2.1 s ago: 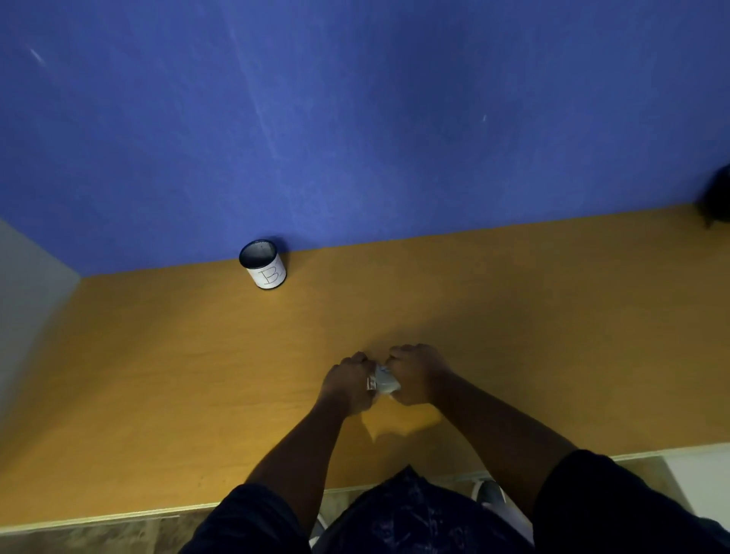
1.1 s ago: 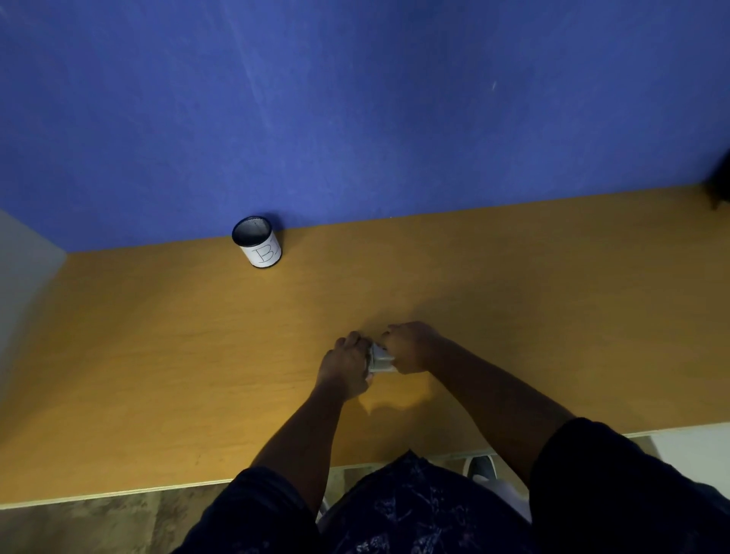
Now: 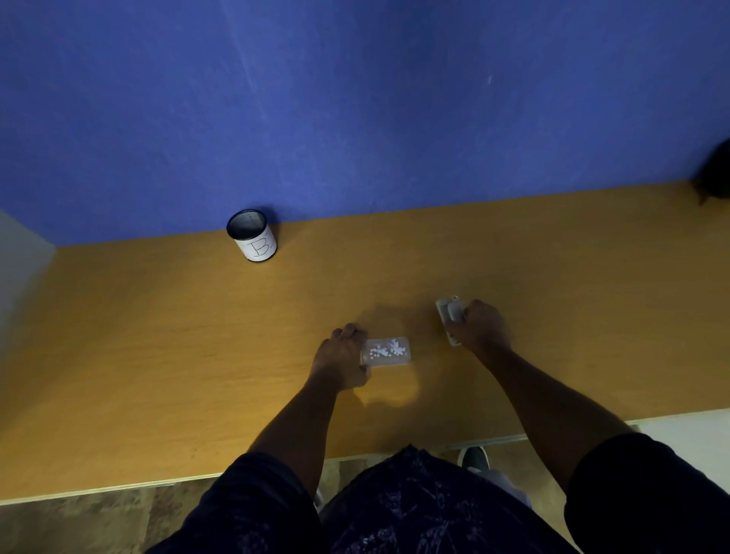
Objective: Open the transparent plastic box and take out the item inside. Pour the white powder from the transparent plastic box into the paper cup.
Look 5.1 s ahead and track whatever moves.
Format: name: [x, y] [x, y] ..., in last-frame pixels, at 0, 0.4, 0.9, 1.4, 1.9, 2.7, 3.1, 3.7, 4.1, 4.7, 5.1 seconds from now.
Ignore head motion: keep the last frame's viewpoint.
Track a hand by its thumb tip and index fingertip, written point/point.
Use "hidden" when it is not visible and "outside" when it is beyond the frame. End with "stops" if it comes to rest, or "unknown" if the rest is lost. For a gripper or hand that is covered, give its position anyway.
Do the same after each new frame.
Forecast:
grey hole-punch top (box lid): [452, 319] [466, 331] [462, 330] [471, 327] stops
transparent plastic box tray: [386, 352] [386, 352] [388, 352] [388, 346] [361, 307] [279, 228] [259, 219] [241, 219] [240, 223] [238, 226] [245, 216]
left hand: [367, 371]/[365, 336] [367, 371]/[366, 335] [371, 368]/[368, 338] [373, 365]/[366, 333] [348, 329]/[338, 300] [259, 260]/[235, 232] [259, 262]/[232, 233] [253, 264]/[230, 234] [253, 264]/[231, 233] [254, 269]/[229, 232] [253, 257]/[219, 217]
right hand: [445, 311]/[464, 324] [459, 319]/[480, 330] [458, 323]/[477, 330] [416, 335]/[418, 339] [386, 311]/[382, 309] [298, 231]/[296, 233] [273, 212]/[276, 220] [253, 212]/[253, 211] [249, 217]/[246, 213] [254, 232]/[251, 227] [263, 203]/[267, 206]

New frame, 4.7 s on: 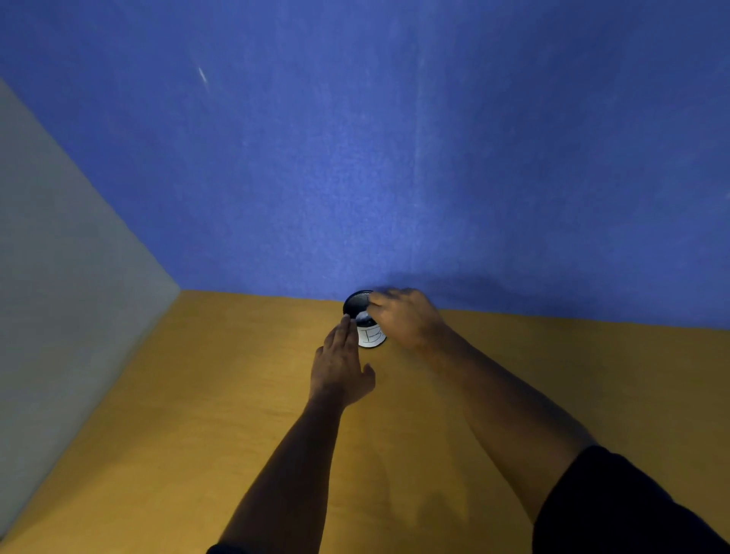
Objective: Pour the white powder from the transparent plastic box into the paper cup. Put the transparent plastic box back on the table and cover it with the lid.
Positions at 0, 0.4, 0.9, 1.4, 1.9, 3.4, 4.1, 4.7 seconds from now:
grey hole-punch top (box lid): [657, 521] [657, 521] [657, 521] [657, 521] [657, 521] [507, 520] [498, 523] [494, 527]
transparent plastic box tray: [365, 316] [379, 311] [451, 388] [510, 495] [521, 537] [507, 553] hidden hidden
left hand: [369, 366]/[350, 317] [376, 356]/[348, 304] [431, 409]/[420, 364] [485, 524]/[476, 465] outside/[489, 506] outside/[488, 509] stops
right hand: [381, 326]/[378, 319] [402, 301]/[404, 303] [478, 384]/[482, 389] [545, 494]/[551, 516] [571, 536]/[568, 540] outside/[520, 500] outside/[507, 511] outside/[506, 521]

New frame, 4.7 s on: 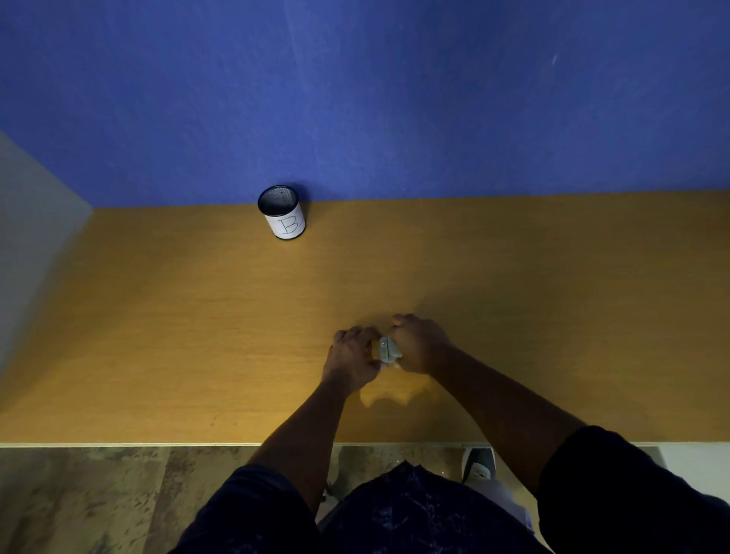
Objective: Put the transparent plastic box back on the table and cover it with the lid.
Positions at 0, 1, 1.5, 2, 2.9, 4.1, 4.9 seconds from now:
grey hole-punch top (box lid): [390, 351] [403, 349] [403, 351] [402, 354] [397, 349] [400, 327] [404, 315]
left hand: [385, 369]/[379, 337] [385, 364]/[381, 337] [375, 354]/[382, 345] [382, 363]/[381, 344] [368, 361]/[374, 344] [374, 324]/[382, 321] [383, 331]/[382, 309]
right hand: [396, 362]/[394, 340] [423, 362]/[421, 337] [421, 363]/[421, 332] [422, 361]/[415, 327] [417, 337]/[420, 340] [425, 324]/[420, 322] [428, 319]/[422, 310]

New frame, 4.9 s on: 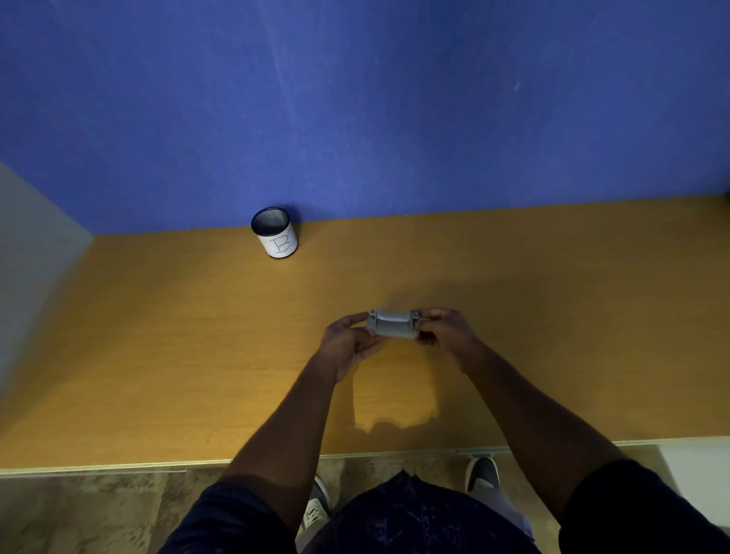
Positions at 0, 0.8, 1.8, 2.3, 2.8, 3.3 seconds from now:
grey hole-punch top (box lid): [392, 324] [392, 327] [388, 335] [391, 340] stops
left hand: [373, 341]/[372, 320] [385, 346]/[380, 320] [374, 345]/[373, 326] [375, 348]/[376, 329] [383, 358]/[378, 332] [373, 359]/[375, 334]
right hand: [416, 328]/[410, 319] [404, 339]/[405, 312] [405, 343]/[400, 324] [410, 345]/[407, 324] [411, 345]/[407, 328] [409, 357]/[409, 328]

